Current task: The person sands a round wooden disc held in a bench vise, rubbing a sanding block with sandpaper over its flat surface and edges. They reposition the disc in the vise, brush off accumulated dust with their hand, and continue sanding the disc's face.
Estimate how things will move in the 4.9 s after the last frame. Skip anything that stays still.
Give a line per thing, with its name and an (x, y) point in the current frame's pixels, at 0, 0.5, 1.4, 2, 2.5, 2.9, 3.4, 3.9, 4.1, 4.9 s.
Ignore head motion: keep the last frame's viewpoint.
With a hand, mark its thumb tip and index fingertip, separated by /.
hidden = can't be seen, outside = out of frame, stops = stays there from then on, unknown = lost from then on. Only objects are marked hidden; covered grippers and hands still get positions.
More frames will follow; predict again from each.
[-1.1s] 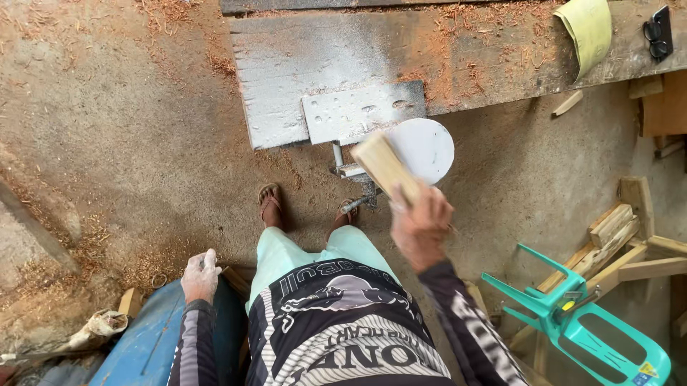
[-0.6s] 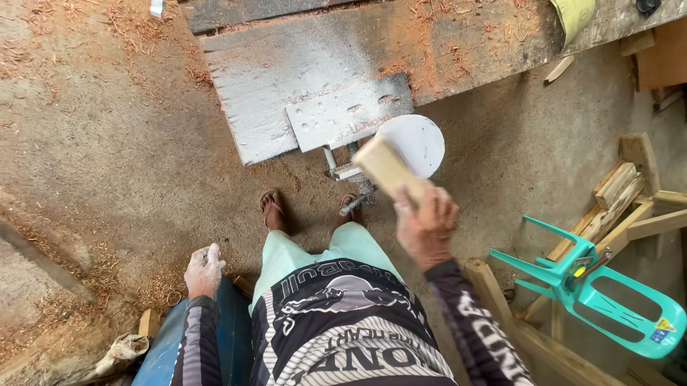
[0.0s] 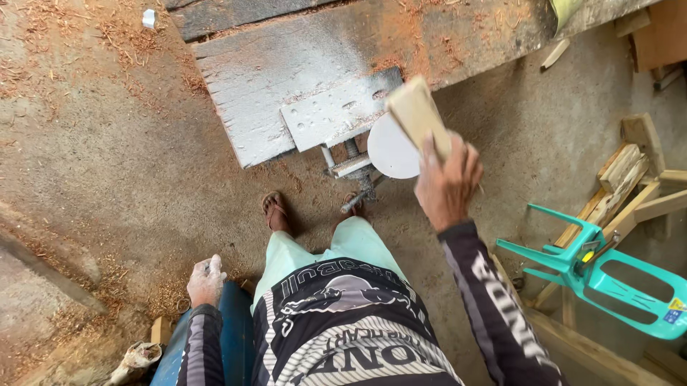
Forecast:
wooden sanding block with sandpaper: (429, 131) (446, 138) (380, 100) (443, 145) (433, 159) (433, 132) (432, 143) (416, 167) (414, 181) (393, 81)
left hand: (218, 249)/(216, 254) (216, 250)/(213, 256) (267, 285)/(269, 288) (228, 256)/(227, 260) (239, 251)/(235, 255) (228, 250)/(222, 255) (230, 252)/(223, 256) (211, 264)/(203, 270) (219, 266)/(212, 271) (261, 290)/(261, 293)
right hand: (422, 156)/(429, 138) (446, 165)/(440, 139) (389, 110)/(366, 103) (449, 171)/(449, 144) (426, 187)/(432, 162) (437, 154)/(443, 132) (426, 161)/(443, 137) (399, 178)/(421, 170) (400, 201)/(419, 180) (396, 99)/(374, 89)

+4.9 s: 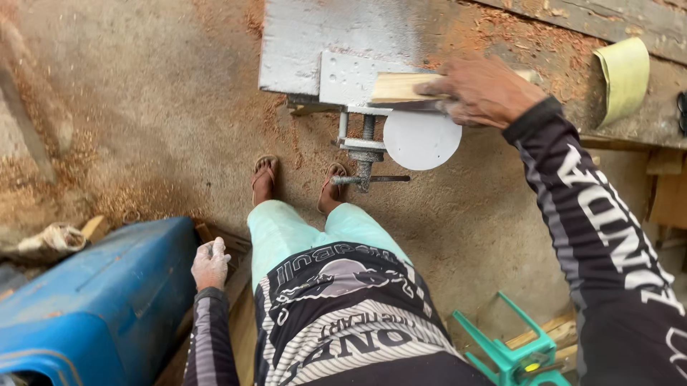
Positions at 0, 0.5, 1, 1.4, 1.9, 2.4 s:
wooden sanding block with sandpaper: (445, 90) (411, 101) (415, 202) (371, 227) (371, 175) (365, 182)
left hand: (220, 234)/(218, 237) (255, 256)/(255, 262) (207, 204)/(205, 208) (207, 187)/(200, 193) (189, 214)/(182, 217) (189, 238)/(181, 240)
right hand: (440, 108)/(424, 91) (408, 118)/(389, 103) (411, 215)/(392, 192) (382, 230)/(369, 215) (390, 173)/(359, 163) (382, 187)/(353, 169)

